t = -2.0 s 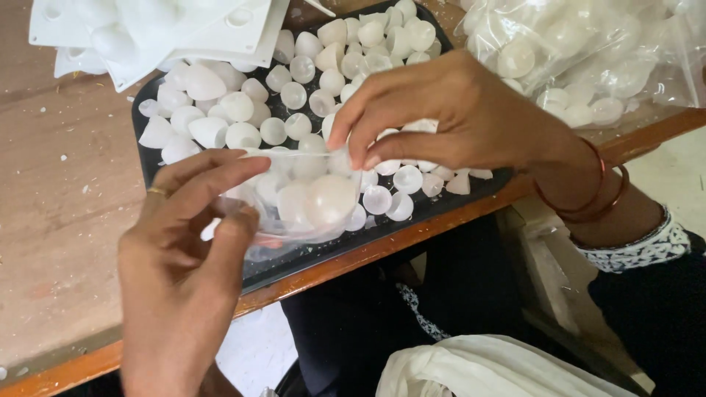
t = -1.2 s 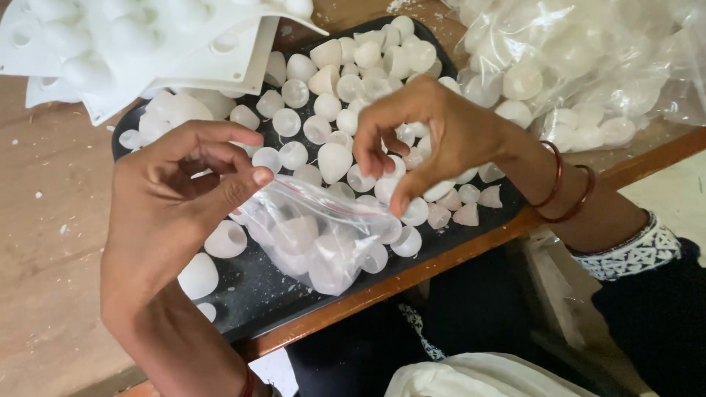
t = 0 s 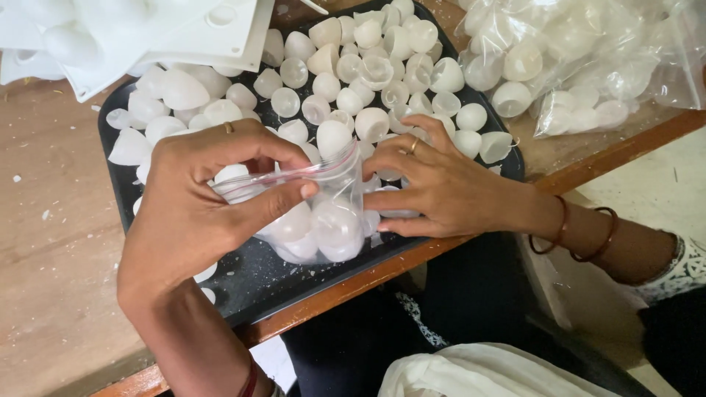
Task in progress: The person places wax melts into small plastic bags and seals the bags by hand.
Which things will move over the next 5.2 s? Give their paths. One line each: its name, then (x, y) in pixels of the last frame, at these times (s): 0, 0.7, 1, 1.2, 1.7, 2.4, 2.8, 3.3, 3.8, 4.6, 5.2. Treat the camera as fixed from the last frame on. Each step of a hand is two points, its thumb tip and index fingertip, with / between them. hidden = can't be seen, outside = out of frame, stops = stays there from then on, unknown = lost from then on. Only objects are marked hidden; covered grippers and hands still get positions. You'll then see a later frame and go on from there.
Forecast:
small clear zip bag of wax melts: (309, 212) (306, 210) (305, 214) (319, 213) (329, 210) (327, 211) (328, 210) stops
left hand: (308, 193)/(307, 165) (297, 179)/(299, 162) (318, 184)/(291, 130) (326, 178)/(285, 132) (354, 166)/(341, 160) (357, 171)/(345, 161) (359, 169)/(351, 160) (354, 169)/(344, 158) (355, 174)/(345, 161) (350, 175)/(339, 164) (343, 178)/(326, 157)
right hand: (383, 236)/(360, 210) (365, 159)/(353, 140) (363, 150)/(366, 147) (370, 150)/(371, 145) (375, 155)/(374, 150) (374, 160)/(373, 153) (374, 160)/(372, 156) (378, 161)/(375, 154) (374, 161)/(372, 157) (374, 162)/(375, 156) (377, 151)/(379, 144)

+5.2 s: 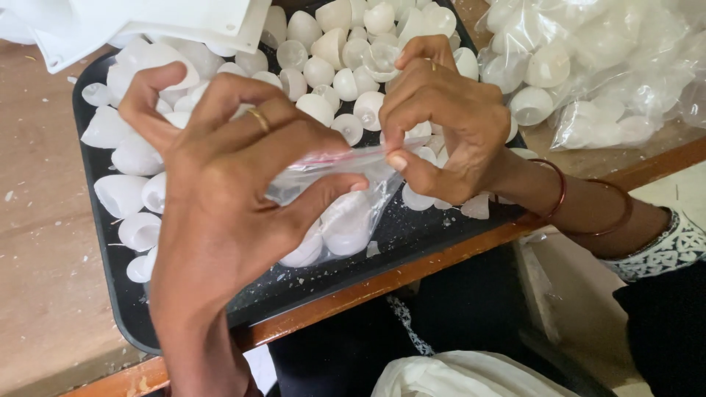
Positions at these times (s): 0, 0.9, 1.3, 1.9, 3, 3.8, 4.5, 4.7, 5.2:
small clear zip bag of wax melts: (340, 204) (343, 205) (344, 204) (345, 205) (323, 221) (324, 241) (325, 242) (328, 231) (326, 231)
left hand: (358, 176)/(342, 151) (366, 177)/(347, 157) (366, 172)/(353, 158) (367, 174)/(353, 161) (298, 193)/(279, 187) (316, 227)/(293, 219) (310, 227)/(298, 228) (312, 228)/(295, 228) (318, 223)/(299, 221)
right hand: (393, 149)/(396, 141) (383, 158)/(387, 152) (379, 159)/(385, 150) (379, 161)/(385, 152) (349, 213)/(347, 163) (319, 220)/(328, 206) (322, 218)/(329, 214) (333, 218)/(344, 203) (335, 214)/(344, 204)

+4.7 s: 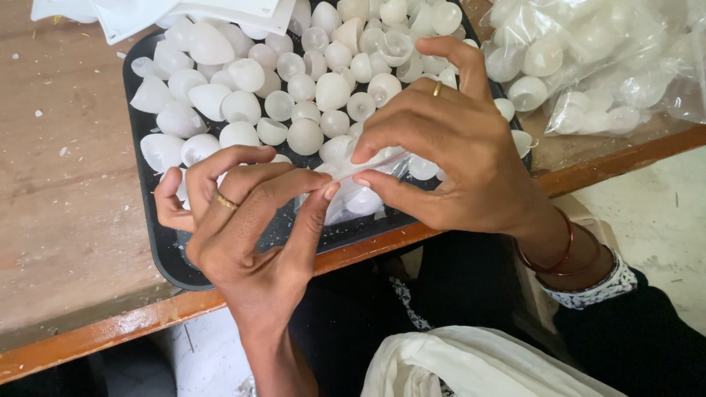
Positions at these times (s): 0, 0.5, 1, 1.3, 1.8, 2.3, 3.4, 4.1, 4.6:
small clear zip bag of wax melts: (351, 190) (348, 190) (348, 196) (350, 196) (352, 190) (357, 193) (358, 184) (364, 180) (364, 181)
left hand: (337, 186)/(325, 184) (342, 183)/(328, 178) (351, 185)/(334, 175) (346, 184)/(336, 178) (347, 188)/(332, 180) (359, 183)/(349, 176) (341, 173)/(319, 167) (339, 178)/(316, 171) (350, 177)/(332, 178)
right hand: (355, 180)/(365, 166) (356, 178)/(365, 168) (351, 177)/(360, 171) (354, 178)/(361, 174) (368, 179)/(375, 166) (370, 175)/(379, 170) (406, 159)/(422, 146) (423, 147)/(435, 142) (401, 188)/(409, 146)

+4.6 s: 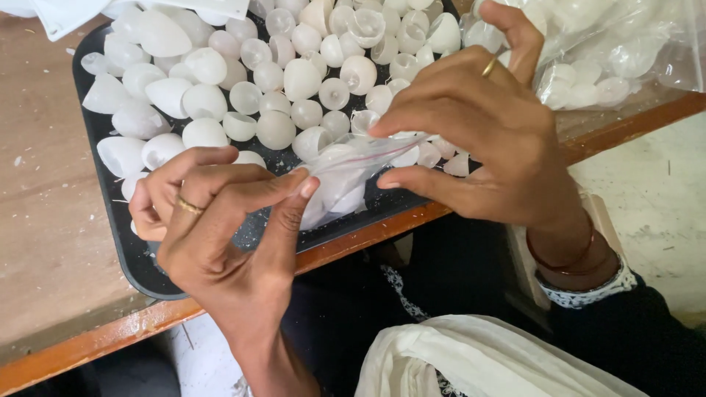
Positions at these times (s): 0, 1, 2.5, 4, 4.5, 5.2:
small clear zip bag of wax melts: (336, 182) (330, 200) (333, 200) (329, 197) (332, 191) (336, 193)
left hand: (320, 179)/(298, 181) (326, 189)/(312, 185) (338, 191)/(324, 181) (344, 185)/(334, 179) (335, 187)/(329, 180) (341, 185)/(334, 182)
right hand: (379, 186)/(384, 141) (337, 171)/(343, 169) (345, 181)/(352, 172) (350, 173)/(357, 171) (363, 164)/(370, 156) (353, 175)/(360, 166)

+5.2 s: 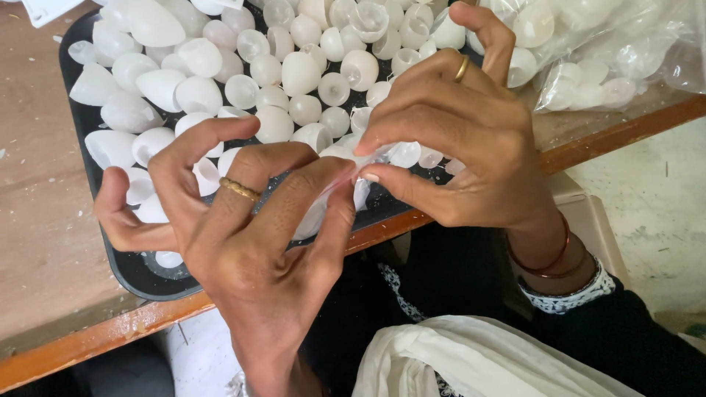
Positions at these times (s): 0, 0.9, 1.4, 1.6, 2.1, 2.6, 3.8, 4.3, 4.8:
small clear zip bag of wax melts: (344, 185) (346, 180) (345, 183) (340, 180) (331, 177) (326, 183) (321, 187) (310, 178) (309, 167)
left hand: (351, 176)/(344, 173) (320, 177)/(333, 179) (322, 183)/(318, 178) (321, 186)/(310, 176) (320, 184)/(294, 173) (310, 183)/(285, 178) (268, 174)/(254, 188) (224, 176)/(217, 188) (224, 149)/(219, 166)
right hand: (361, 167)/(369, 157) (387, 150)/(403, 133) (404, 137)/(421, 123) (407, 133)/(421, 119) (395, 133)/(408, 121) (361, 167)/(369, 137) (356, 153)/(359, 141) (397, 118)/(411, 114) (381, 143)/(376, 99)

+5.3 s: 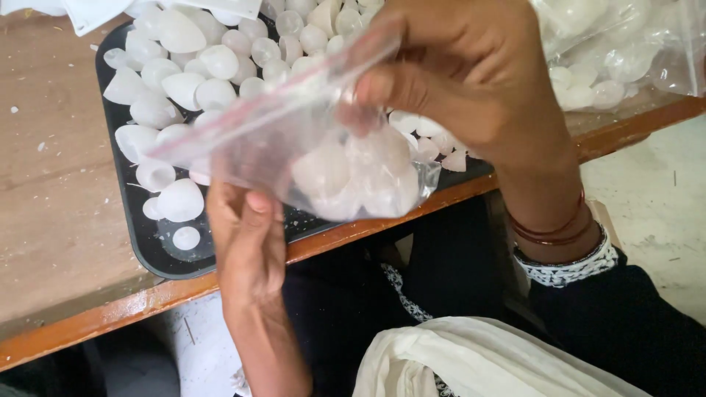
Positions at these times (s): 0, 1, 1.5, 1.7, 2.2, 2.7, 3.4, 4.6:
small clear zip bag of wax melts: (309, 143) (312, 137) (314, 136) (320, 135) (316, 132) (327, 129) (323, 131) (525, 40)
left hand: (256, 188)/(240, 115) (280, 169)/(313, 135) (295, 175)/(322, 139) (321, 176)/(332, 141) (306, 186)/(315, 139) (282, 177)/(297, 133) (310, 165)/(296, 132) (296, 121)/(265, 91)
right hand: (364, 81)/(350, 79) (393, 167)/(365, 98) (392, 129)/(378, 100) (381, 113)/(368, 79) (381, 112)/(373, 62) (380, 99)/(360, 47) (362, 164)/(334, 76) (533, 45)/outside

